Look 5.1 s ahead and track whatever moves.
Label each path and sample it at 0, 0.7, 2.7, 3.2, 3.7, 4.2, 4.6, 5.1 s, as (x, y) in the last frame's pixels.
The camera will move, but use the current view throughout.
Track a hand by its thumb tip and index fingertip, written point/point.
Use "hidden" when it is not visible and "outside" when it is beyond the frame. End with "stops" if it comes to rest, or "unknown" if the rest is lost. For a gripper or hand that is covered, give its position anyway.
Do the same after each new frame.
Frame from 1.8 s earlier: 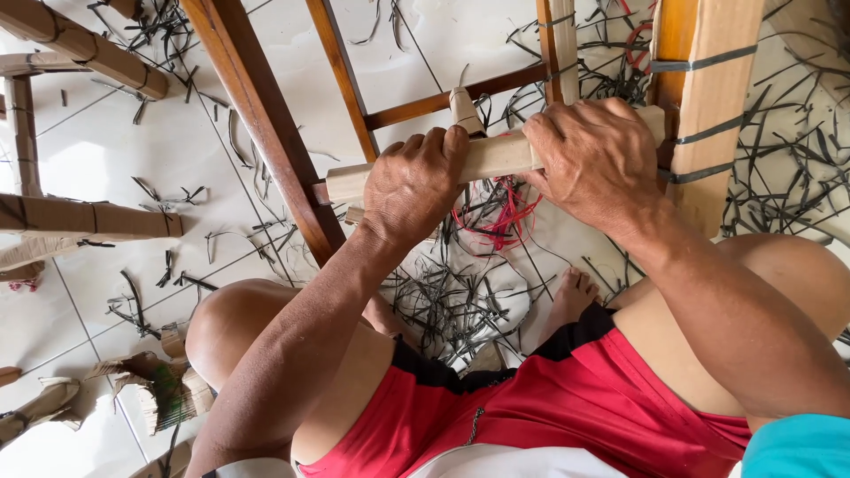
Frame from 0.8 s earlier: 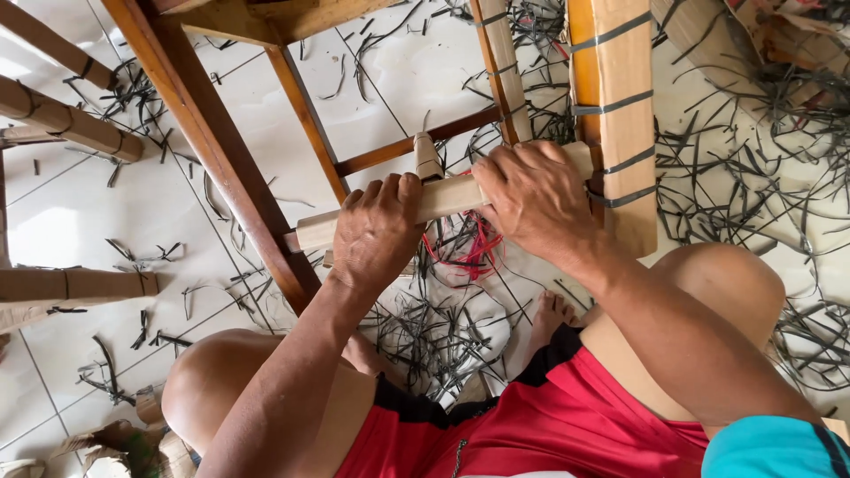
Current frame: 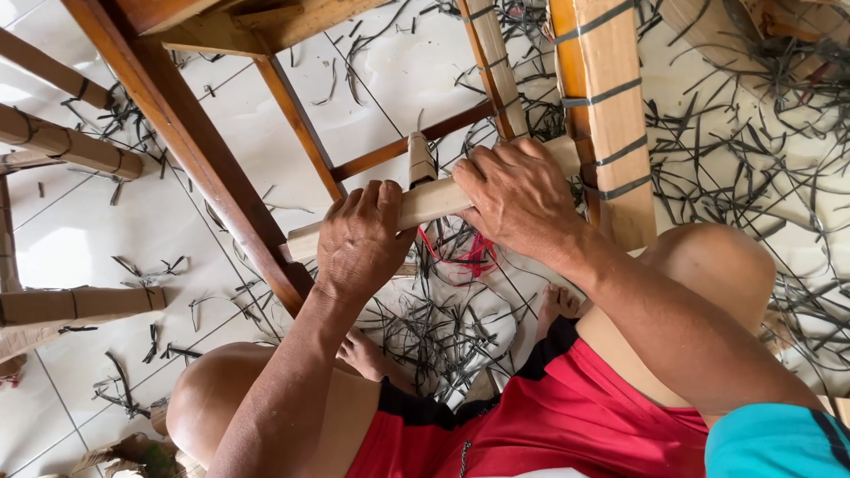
folded brown cardboard sheet: (436, 200) (436, 198) (375, 189) (428, 204) (424, 209) (414, 206) (410, 212) (410, 213)
left hand: (413, 225)/(391, 199) (418, 227)/(392, 199) (395, 193)/(385, 155) (424, 233)/(394, 195) (426, 230)/(403, 195) (404, 227)/(389, 186) (386, 213)/(377, 201) (376, 209)/(376, 204)
right hand: (463, 202)/(468, 175) (468, 199)/(470, 173) (490, 156)/(485, 152) (450, 221)/(449, 168) (447, 223)/(445, 175) (448, 227)/(433, 151) (447, 228)/(442, 165) (444, 227)/(436, 162)

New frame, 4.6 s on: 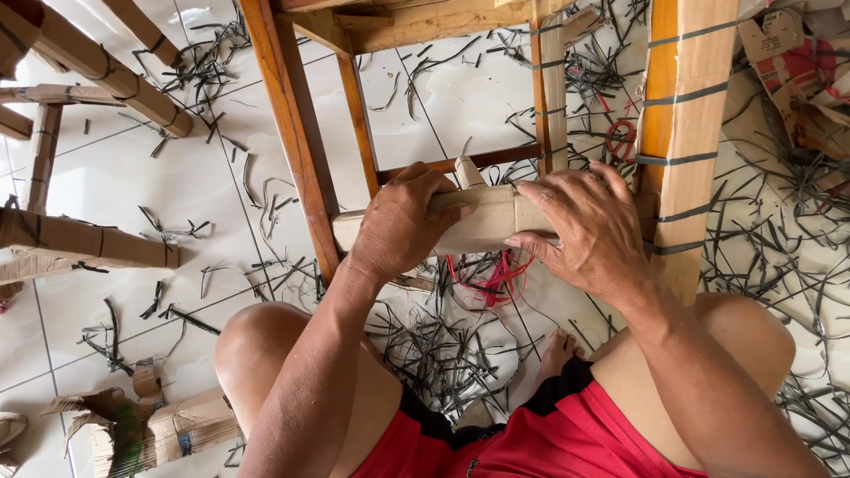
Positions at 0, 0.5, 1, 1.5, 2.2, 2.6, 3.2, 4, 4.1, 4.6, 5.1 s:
left hand: (462, 212)/(455, 200) (451, 207)/(451, 203) (449, 202)/(450, 200) (461, 198)/(460, 205) (476, 247)/(464, 212) (481, 249)/(463, 212) (487, 247)/(473, 206) (490, 244)/(474, 214) (489, 242)/(473, 213) (471, 228)/(470, 204) (460, 215)/(467, 205)
right hand: (512, 238)/(520, 181) (511, 236)/(519, 177) (505, 232)/(512, 178) (508, 233)/(518, 203) (507, 234)/(519, 201) (504, 234)/(519, 200) (496, 241)/(506, 200) (496, 238)/(514, 209) (499, 237)/(515, 208) (512, 232)/(518, 206) (516, 218)/(515, 204)

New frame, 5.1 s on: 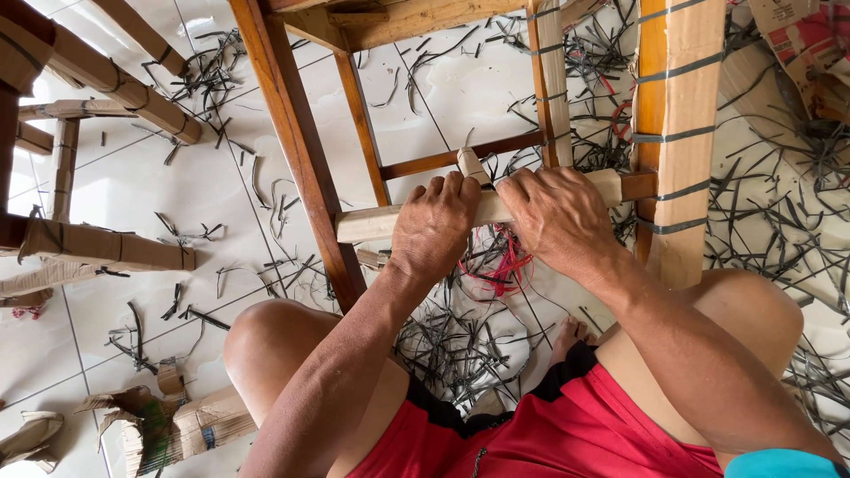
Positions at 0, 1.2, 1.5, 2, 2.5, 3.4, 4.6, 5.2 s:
folded brown cardboard sheet: (482, 207) (479, 213) (479, 220) (479, 225) (482, 221) (484, 209) (489, 202) (493, 205)
left hand: (458, 206)/(463, 196) (471, 226)/(466, 195) (479, 210)/(462, 189) (482, 195)/(458, 207) (490, 233)/(467, 197) (456, 206)/(458, 205) (443, 196)/(440, 187) (414, 205)/(419, 199)
right hand: (514, 207)/(512, 193) (497, 219)/(509, 187) (495, 207)/(509, 182) (489, 203)/(515, 194) (488, 188)/(519, 204) (516, 190)/(521, 191) (546, 198)/(546, 177) (556, 170)/(547, 170)

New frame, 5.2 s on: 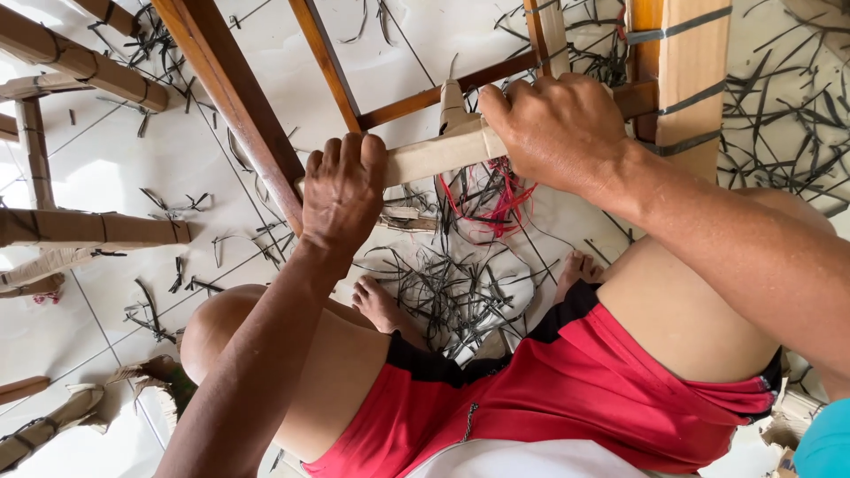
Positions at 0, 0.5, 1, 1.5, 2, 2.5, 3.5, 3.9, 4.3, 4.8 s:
folded brown cardboard sheet: (457, 147) (469, 141) (465, 143) (472, 142) (468, 142) (461, 136) (437, 129) (462, 149) stops
varnished wooden chair: (449, 90) (449, 90) (449, 90) (449, 88) (436, 85) (440, 86) (431, 87) (443, 96) stops
black rubber tie strip: hidden hidden hidden hidden hidden hidden hidden hidden (394, 153) (381, 128)
left hand: (373, 157)/(375, 149) (375, 157)/(373, 136) (386, 160)/(365, 147) (385, 125)/(372, 167) (378, 123)/(362, 179) (370, 115)/(364, 163) (358, 114)/(347, 120) (369, 126)/(359, 141) (373, 124)/(367, 149) (379, 147)/(387, 150)
right hand: (523, 98)/(513, 98) (557, 72)/(559, 92) (553, 83)/(551, 89) (509, 83)/(557, 119) (531, 81)/(557, 129) (461, 211)/(453, 211) (370, 218)/(371, 219) (410, 204)/(406, 210) (394, 184)/(391, 190) (392, 190)/(388, 202)

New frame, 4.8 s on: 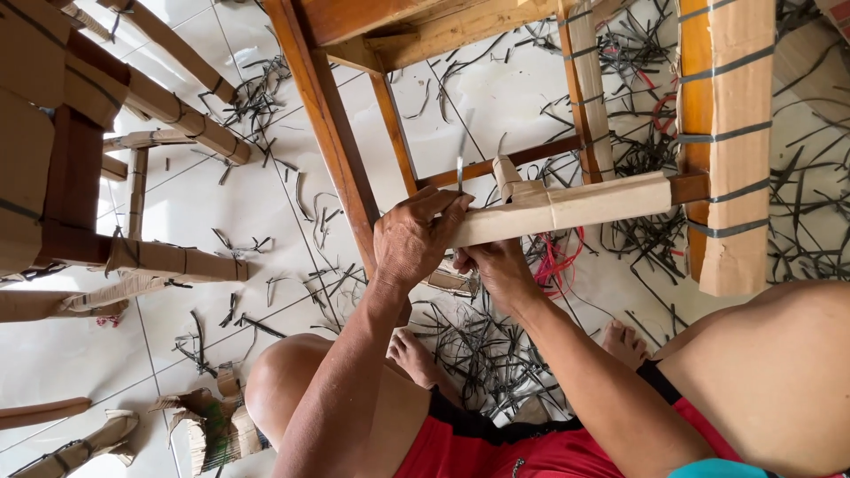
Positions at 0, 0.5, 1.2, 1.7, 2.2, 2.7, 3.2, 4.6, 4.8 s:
folded brown cardboard sheet: (535, 212) (536, 209) (509, 220) (514, 213) stops
varnished wooden chair: (499, 162) (505, 158) (480, 169) (491, 165) (490, 168) (487, 168) (488, 167) (481, 171) (479, 169)
black rubber tie strip: (460, 186) (504, 241) (480, 246) (461, 251) (464, 253) (465, 252) (464, 252) (466, 244) (466, 231)
left hand: (462, 202)/(463, 204) (491, 217)/(466, 207) (448, 227)/(447, 217) (464, 193)/(456, 202) (473, 197)/(457, 198) (463, 203)/(460, 211) (474, 196)/(466, 217) (462, 212)/(462, 211) (464, 213)/(470, 218)
right hand: (460, 239)/(456, 249) (517, 240)/(516, 240) (539, 227)/(551, 229) (459, 246)/(463, 256) (466, 244)/(469, 275) (464, 246)/(476, 276) (460, 246)/(467, 273) (478, 280)/(474, 276) (479, 249)/(474, 251)

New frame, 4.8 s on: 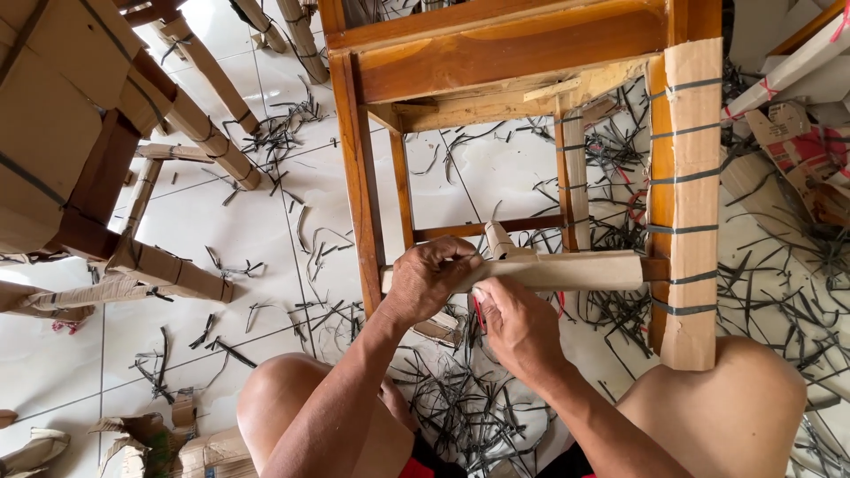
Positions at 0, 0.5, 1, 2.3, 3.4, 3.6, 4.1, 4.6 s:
left hand: (475, 260)/(479, 266) (472, 271)/(481, 270) (460, 277)/(469, 259) (463, 274)/(471, 270) (444, 270)/(456, 243) (437, 280)/(450, 270) (452, 275)/(455, 284) (456, 256)/(466, 269)
right hand: (482, 294)/(477, 295) (480, 276)/(487, 281) (468, 267)/(477, 271) (482, 276)/(486, 259) (464, 287)/(462, 284) (466, 279)/(464, 281) (473, 280)/(477, 285) (477, 287)/(473, 297)

